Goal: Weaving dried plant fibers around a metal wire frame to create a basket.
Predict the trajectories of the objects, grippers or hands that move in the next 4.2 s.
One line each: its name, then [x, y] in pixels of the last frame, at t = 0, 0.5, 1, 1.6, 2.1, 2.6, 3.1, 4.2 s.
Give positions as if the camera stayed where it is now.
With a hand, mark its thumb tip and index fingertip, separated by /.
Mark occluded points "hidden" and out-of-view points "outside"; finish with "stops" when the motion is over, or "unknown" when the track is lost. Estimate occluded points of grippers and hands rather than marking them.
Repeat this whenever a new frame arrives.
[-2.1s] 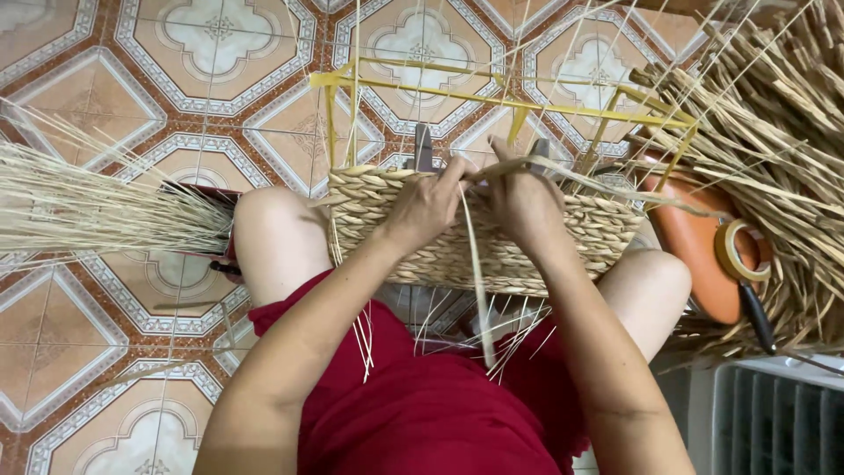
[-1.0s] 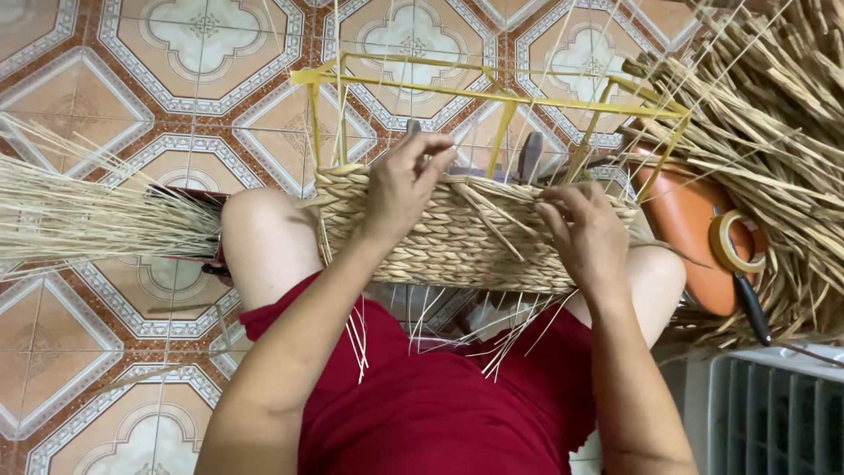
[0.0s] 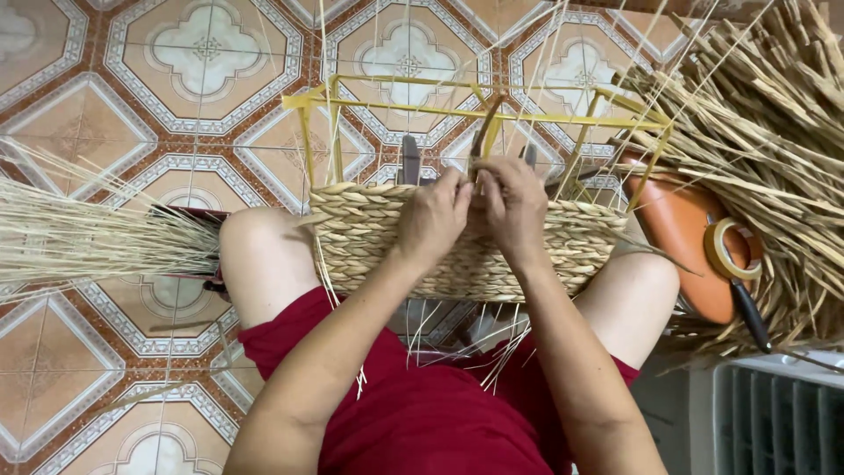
dried plant fiber strand: [580, 237] [608, 244] [590, 242] [640, 196] [654, 205] [686, 144] [608, 231] [628, 244]
left hand: [470, 185]/[462, 187] [478, 185]/[482, 180] [453, 194]/[451, 175] [485, 191]/[491, 187] [494, 191]/[497, 186] [499, 194]/[504, 181] [509, 193]/[516, 188] [519, 203]/[519, 196]
right hand: [487, 171]/[485, 162] [509, 174]/[514, 164] [561, 216]/[558, 208] [535, 223]/[532, 209] [565, 194]/[553, 193] [585, 223]/[577, 198] [563, 219]/[574, 195] [545, 209]/[546, 202]

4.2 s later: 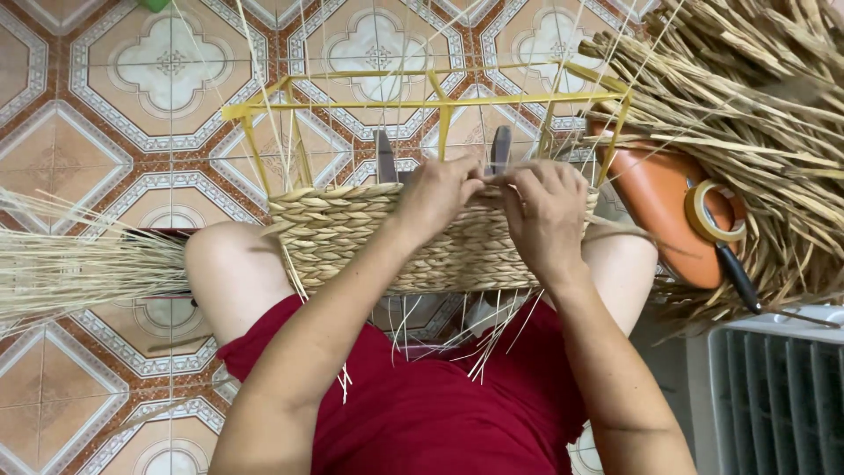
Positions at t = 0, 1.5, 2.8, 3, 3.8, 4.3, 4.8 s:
dried plant fiber strand: [587, 218] [543, 233] [508, 297] stops
dried plant fiber strand: hidden hidden hidden hidden [701, 111] [753, 240] [603, 285]
left hand: [481, 186]/[481, 180] [446, 220]/[455, 202] [447, 217]/[464, 202] [447, 217]/[464, 205] [412, 246]/[429, 238] [496, 261]/[506, 245] [484, 259]/[495, 241]
right hand: [501, 191]/[500, 184] [552, 241]/[562, 227] [736, 133]/[739, 130] outside [655, 103]/[667, 96] [658, 267]/[667, 267] [510, 275]/[515, 257]

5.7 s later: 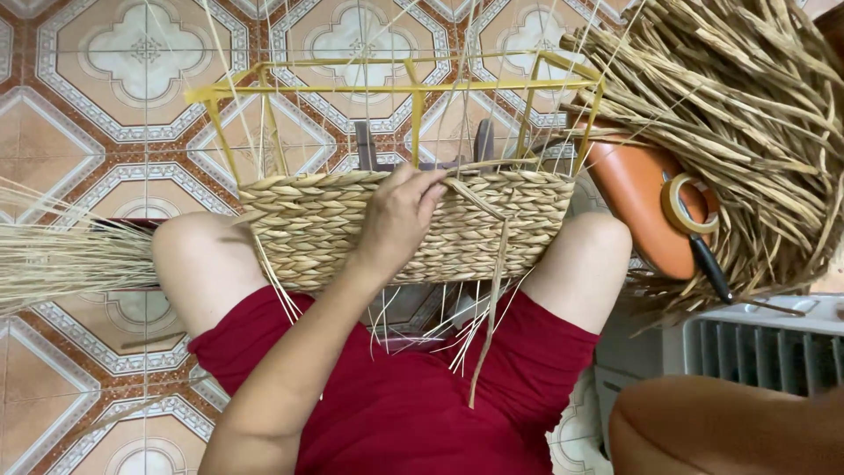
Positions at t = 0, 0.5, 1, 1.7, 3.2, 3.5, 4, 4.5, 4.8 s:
dried plant fiber strand: [497, 280] [497, 280] [497, 280] [553, 133] hidden hidden hidden hidden hidden
dried plant fiber strand: [593, 233] [620, 201] [619, 206] [622, 208] [616, 212] [631, 200] [695, 188] [684, 264] [696, 184]
left hand: [446, 192]/[445, 177] [452, 183]/[451, 176] [456, 182]/[453, 171] [467, 178]/[462, 174] [446, 166]/[448, 157] [491, 187]/[497, 166] [475, 177]/[478, 167] [499, 177]/[497, 176] [501, 181]/[503, 171]
right hand: [727, 247]/[735, 231] [479, 179]/[481, 161] [463, 185]/[471, 171] [531, 158]/[521, 148] [502, 209]/[520, 185] [513, 195]/[523, 187] [516, 177]/[514, 154] [536, 211]/[528, 204] [513, 194]/[524, 169]

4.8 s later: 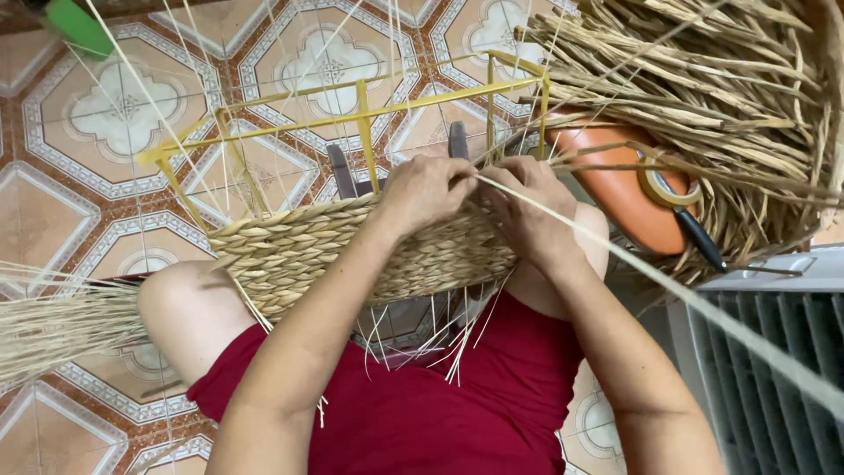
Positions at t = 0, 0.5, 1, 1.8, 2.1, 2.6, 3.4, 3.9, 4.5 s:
dried plant fiber strand: [659, 168] [578, 207] [591, 225] [556, 232] [548, 217] [627, 168] [627, 153] [609, 187] [634, 199]
left hand: [468, 186]/[470, 176] [460, 185]/[458, 165] [475, 178]/[471, 171] [483, 166]/[488, 166] [467, 177]/[460, 168] [500, 172]/[494, 174] [499, 164]/[497, 156] [502, 151]/[504, 159] [509, 181]/[499, 116]
right hand: [479, 200]/[485, 174] [507, 226]/[513, 212] [503, 172]/[499, 155] [536, 182]/[553, 173] [527, 194]/[544, 184] [529, 178]/[527, 163] [556, 171]/[546, 153] [554, 179]/[562, 171] [553, 194]/[558, 184]

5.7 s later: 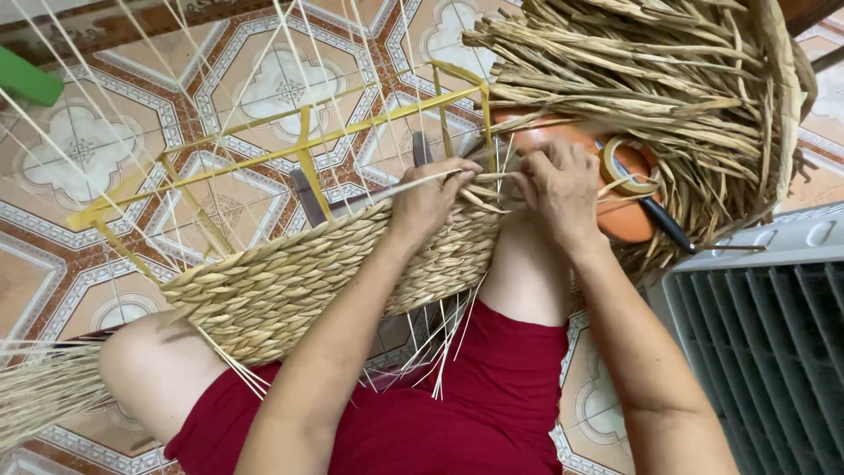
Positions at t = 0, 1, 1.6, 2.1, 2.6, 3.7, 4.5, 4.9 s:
dried plant fiber strand: [580, 198] [549, 208] [549, 208] [549, 208] [549, 208] hidden hidden hidden
dried plant fiber strand: hidden [630, 105] [655, 118] [615, 260] [751, 229] [647, 251] [643, 254] [641, 255]
left hand: [473, 174]/[481, 169] [417, 234]/[428, 223] [437, 240]/[435, 209] [447, 266]/[451, 254] [449, 227]/[454, 216] [469, 199]/[468, 191] [491, 194]/[491, 188] [474, 177]/[467, 173]
right hand: [513, 174]/[525, 160] [583, 102]/[586, 94] [630, 110]/[633, 110] [458, 293]/[463, 250] [595, 178]/[595, 171] [471, 187]/[479, 175] [524, 166]/[524, 157] [518, 187]/[518, 175]

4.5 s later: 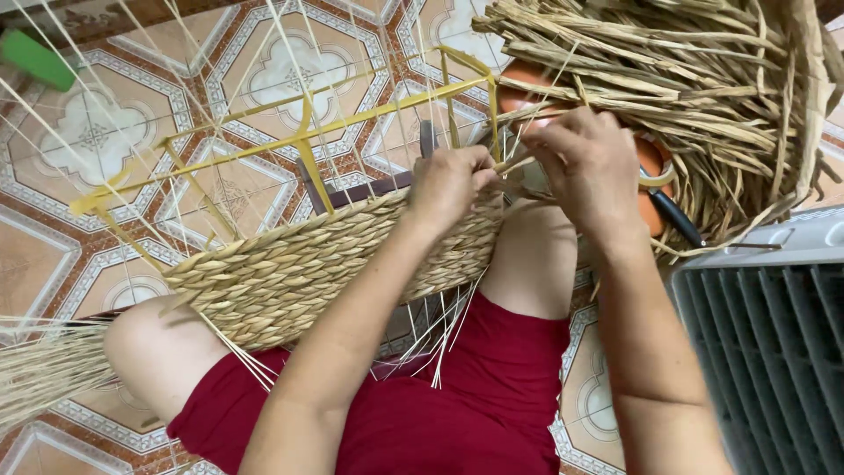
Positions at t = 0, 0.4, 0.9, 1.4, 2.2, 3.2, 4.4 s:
dried plant fiber strand: [653, 244] [651, 245] [650, 240] [652, 247] [650, 242] [654, 253] [659, 143]
left hand: [498, 180]/[498, 175] [481, 163]/[474, 159] [477, 170]/[468, 166] [484, 152]/[477, 150] [454, 152]/[458, 143] [491, 149]/[495, 152] [493, 145]/[492, 149]
right hand: [531, 152]/[531, 141] [525, 174]/[526, 161] [477, 140]/[487, 122] [509, 138]/[501, 121] [545, 106]/[540, 114] [513, 173]/[517, 154] [509, 151]/[504, 148]

